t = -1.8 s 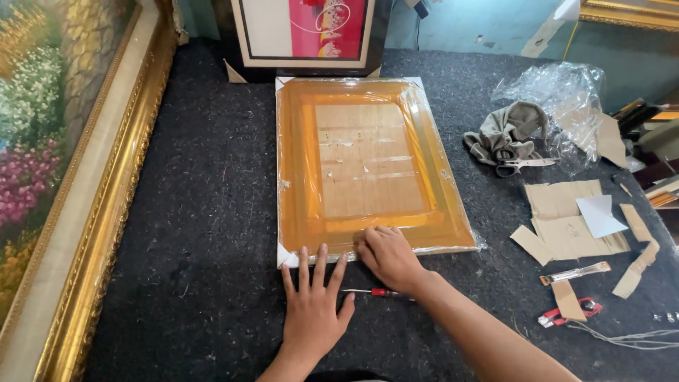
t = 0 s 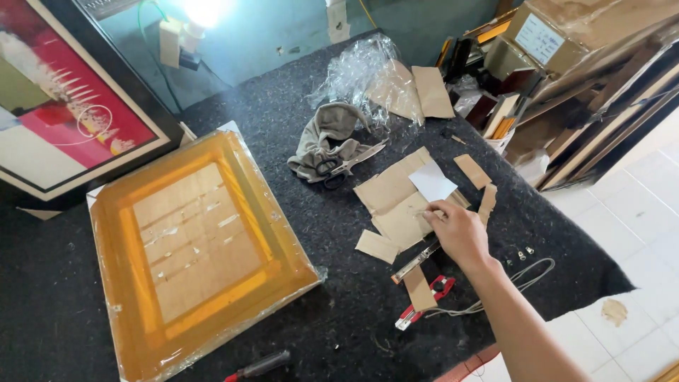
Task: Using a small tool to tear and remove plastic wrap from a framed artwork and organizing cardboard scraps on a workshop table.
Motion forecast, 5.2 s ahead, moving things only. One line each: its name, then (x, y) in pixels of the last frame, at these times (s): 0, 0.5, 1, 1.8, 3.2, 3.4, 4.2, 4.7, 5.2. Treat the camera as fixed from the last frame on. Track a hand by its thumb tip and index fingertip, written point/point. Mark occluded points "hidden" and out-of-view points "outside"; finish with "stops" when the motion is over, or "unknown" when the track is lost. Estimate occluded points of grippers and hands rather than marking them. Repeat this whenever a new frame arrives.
plastic-wrapped picture frame: (193, 246) (193, 246) (193, 246) (193, 246) (201, 244) (202, 244) (225, 239) stops
red and clear-handled screwdriver: (250, 370) (250, 370) (250, 370) (246, 360) (248, 346) (256, 348) (302, 347) (303, 342) (296, 356)
right hand: (427, 214)/(426, 212) (435, 200)/(436, 199) (363, 248)/(378, 258) (234, 376)/(242, 375) (230, 370)/(230, 345) (235, 370)/(247, 353) (281, 375)/(282, 359) (276, 358)/(286, 359) outside/(274, 373)

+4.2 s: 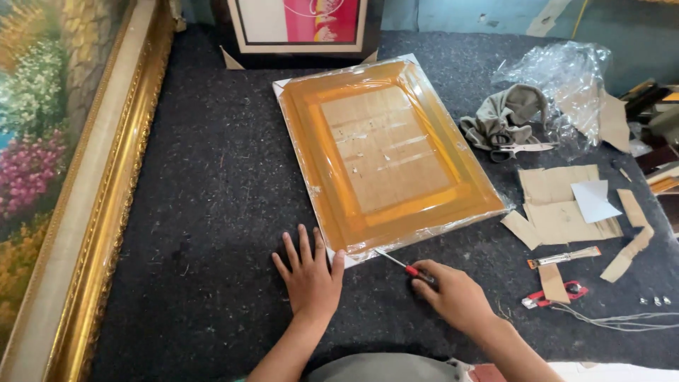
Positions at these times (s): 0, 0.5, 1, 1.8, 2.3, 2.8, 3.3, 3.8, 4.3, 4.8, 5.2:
right hand: (416, 282)/(414, 272) (414, 267)/(412, 274) (401, 287)/(403, 279) (384, 245)/(389, 246) (384, 252)/(380, 247) (381, 250)/(385, 245) (378, 248)/(379, 243) (379, 242)/(376, 240) (376, 249)/(380, 245) (489, 195)/(490, 198) (608, 218)/(600, 221)

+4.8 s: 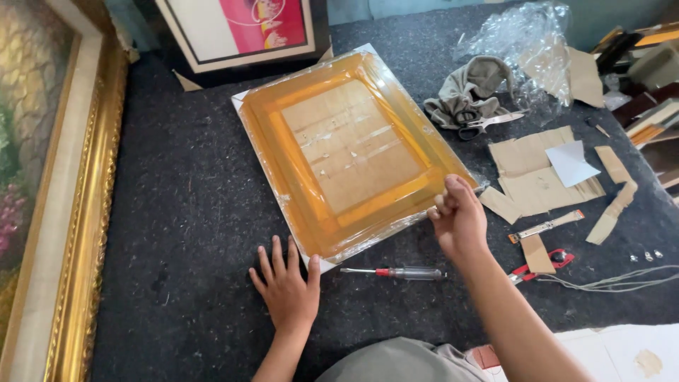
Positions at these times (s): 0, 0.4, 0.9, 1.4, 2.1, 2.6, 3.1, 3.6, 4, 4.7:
red and clear-handled screwdriver: (394, 273) (394, 273) (394, 273) (394, 273) (387, 271) (387, 273) (389, 256) (381, 260) (384, 264) (369, 254)
left hand: (316, 258)/(291, 239) (310, 257)/(289, 241) (301, 258)/(290, 242) (321, 256)/(324, 253) (313, 258)/(291, 243) (315, 263)/(294, 244) (316, 262)/(295, 245) (317, 261)/(297, 246) (317, 261)/(297, 245) (312, 263)/(291, 245)
right hand: (448, 181)/(450, 183) (574, 185)/(568, 189) (572, 176)/(565, 179) (571, 174)/(573, 181) (399, 279)/(399, 263) (395, 286)/(386, 271) (387, 262)/(377, 250) (383, 268)/(377, 251) (376, 267)/(397, 277) (363, 256)/(382, 267)

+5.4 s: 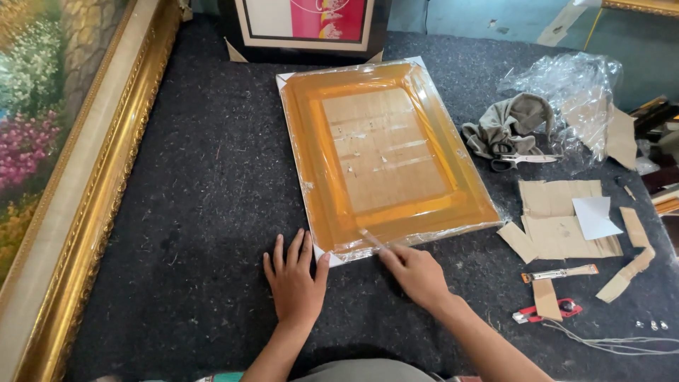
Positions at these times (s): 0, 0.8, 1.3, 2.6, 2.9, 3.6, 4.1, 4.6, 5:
red and clear-handled screwdriver: (390, 255) (384, 280) stops
right hand: (386, 250)/(394, 270) (355, 248)/(354, 249) (354, 264)/(352, 265) (353, 247)/(350, 245) (363, 255)/(358, 259) (359, 253)/(358, 257) (361, 254)/(358, 257) (356, 248)/(351, 248) (353, 254)/(349, 248)

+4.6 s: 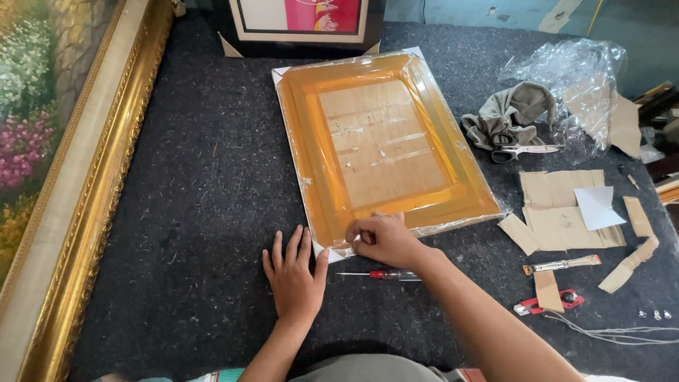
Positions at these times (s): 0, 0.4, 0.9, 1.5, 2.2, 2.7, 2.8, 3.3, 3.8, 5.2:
red and clear-handled screwdriver: (384, 275) (384, 275) (384, 275) (384, 275) (384, 275) (384, 275) (384, 275) (384, 275) (380, 269) (364, 267)
right hand: (355, 244)/(350, 244) (352, 250)/(348, 244) (350, 243)/(353, 248) (523, 229)/(524, 226) (604, 230)/(598, 230) (624, 229)/(609, 222) (611, 229)/(597, 227) (417, 239)/(417, 253) (382, 273)/(372, 265) (370, 273)/(376, 272)

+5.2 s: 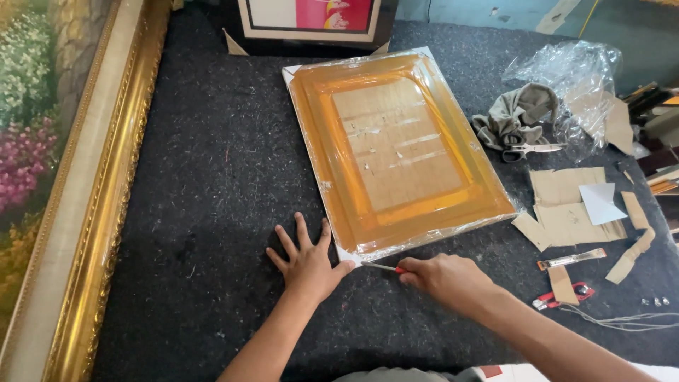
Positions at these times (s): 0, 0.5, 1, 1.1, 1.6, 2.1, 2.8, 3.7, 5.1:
red and clear-handled screwdriver: (405, 272) (404, 286) (404, 283) (405, 287) (403, 288) (416, 293) (402, 302) stops
left hand: (353, 263)/(325, 221) (352, 261)/(325, 219) (352, 257)/(324, 219) (352, 257)/(324, 219) (352, 257)/(327, 219) (349, 260)/(343, 230) stops
right hand: (403, 276)/(407, 275) (397, 289)/(396, 284) (401, 285)/(395, 269) (397, 286)/(393, 274) (394, 277)/(385, 280) (394, 288)/(394, 272) (366, 255)/(365, 255) (357, 267)/(364, 258) (455, 241)/(458, 243)

